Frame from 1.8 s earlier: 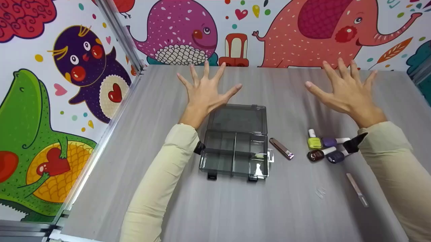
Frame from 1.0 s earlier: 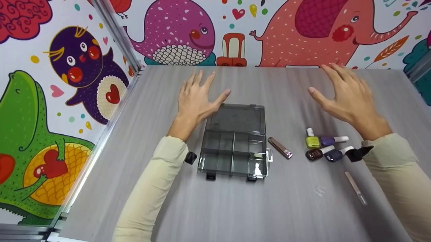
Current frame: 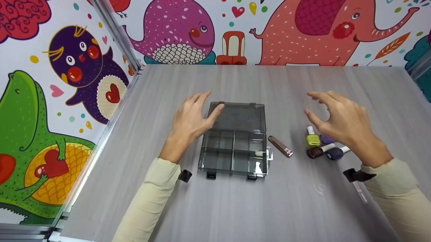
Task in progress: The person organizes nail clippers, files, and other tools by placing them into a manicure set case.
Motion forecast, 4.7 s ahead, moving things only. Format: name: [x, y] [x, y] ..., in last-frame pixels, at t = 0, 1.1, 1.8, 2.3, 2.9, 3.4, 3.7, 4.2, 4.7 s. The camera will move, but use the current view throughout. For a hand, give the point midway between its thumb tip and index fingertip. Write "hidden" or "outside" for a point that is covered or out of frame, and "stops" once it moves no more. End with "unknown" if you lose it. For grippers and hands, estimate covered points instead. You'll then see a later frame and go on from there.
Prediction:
metal nail clipper: [280, 147] [280, 147] [279, 145] [280, 144] [279, 131] [249, 133] [235, 136] [223, 138] [222, 142]
left hand: [216, 101] [210, 122] [206, 130] [207, 133] stops
right hand: [307, 107] [289, 141] [282, 152] [284, 153] [283, 139] [253, 138] [238, 141] [226, 142] [224, 144]

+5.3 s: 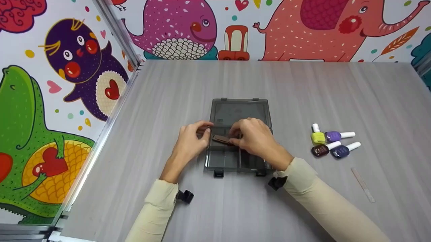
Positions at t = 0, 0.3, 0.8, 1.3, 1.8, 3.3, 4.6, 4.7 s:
yellow-green nail polish bottle: [317, 136] [317, 136] [317, 136] [317, 136] [317, 136] [314, 133] [274, 129] [270, 129]
right hand: [230, 141] [237, 135] [267, 125] [300, 129] [316, 138] [311, 139] [274, 134] [271, 134]

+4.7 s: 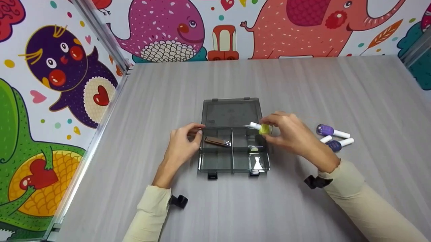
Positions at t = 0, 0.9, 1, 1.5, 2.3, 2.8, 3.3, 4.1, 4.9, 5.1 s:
yellow-green nail polish bottle: [262, 128] [250, 134] [251, 134] [251, 136] stops
right hand: [263, 132] [250, 139] [250, 139] [251, 142] [257, 137] [279, 131] [301, 132] [325, 132] [321, 133] [320, 132]

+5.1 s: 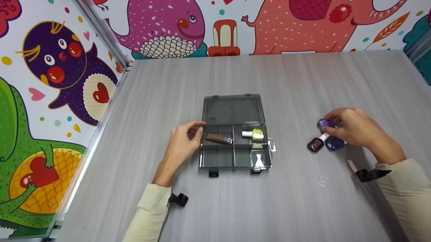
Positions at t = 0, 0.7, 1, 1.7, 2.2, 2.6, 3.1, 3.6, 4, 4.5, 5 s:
purple nail polish bottle: [327, 124] [309, 117] [289, 120] [264, 125] [249, 131] [244, 133] [243, 136] [242, 139] [243, 141] stops
right hand: [323, 129] [306, 123] [285, 125] [259, 129] [243, 135] [238, 138] [238, 140] [238, 141] [241, 139] [247, 135] [267, 132]

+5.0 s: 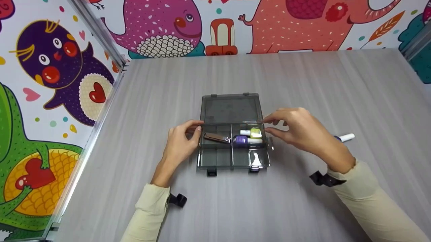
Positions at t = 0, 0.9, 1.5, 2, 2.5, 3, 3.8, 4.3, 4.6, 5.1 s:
dark red nail polish bottle: [315, 140] [315, 140] [317, 143] [315, 142] [314, 140] [309, 138] [284, 136] [258, 142] [243, 144] [225, 147]
right hand: [265, 131] [309, 142] [316, 147] [309, 148] [309, 146] [303, 144] [280, 141] [253, 147] [239, 149] [221, 152]

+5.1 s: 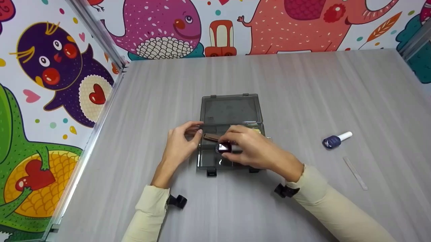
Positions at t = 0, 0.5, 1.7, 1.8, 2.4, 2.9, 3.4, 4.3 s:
dark red nail polish bottle: [225, 147] [213, 150] [209, 155] stops
right hand: [221, 153] [209, 155] [204, 160] [205, 160] [210, 155] [231, 147] [270, 140] [329, 143]

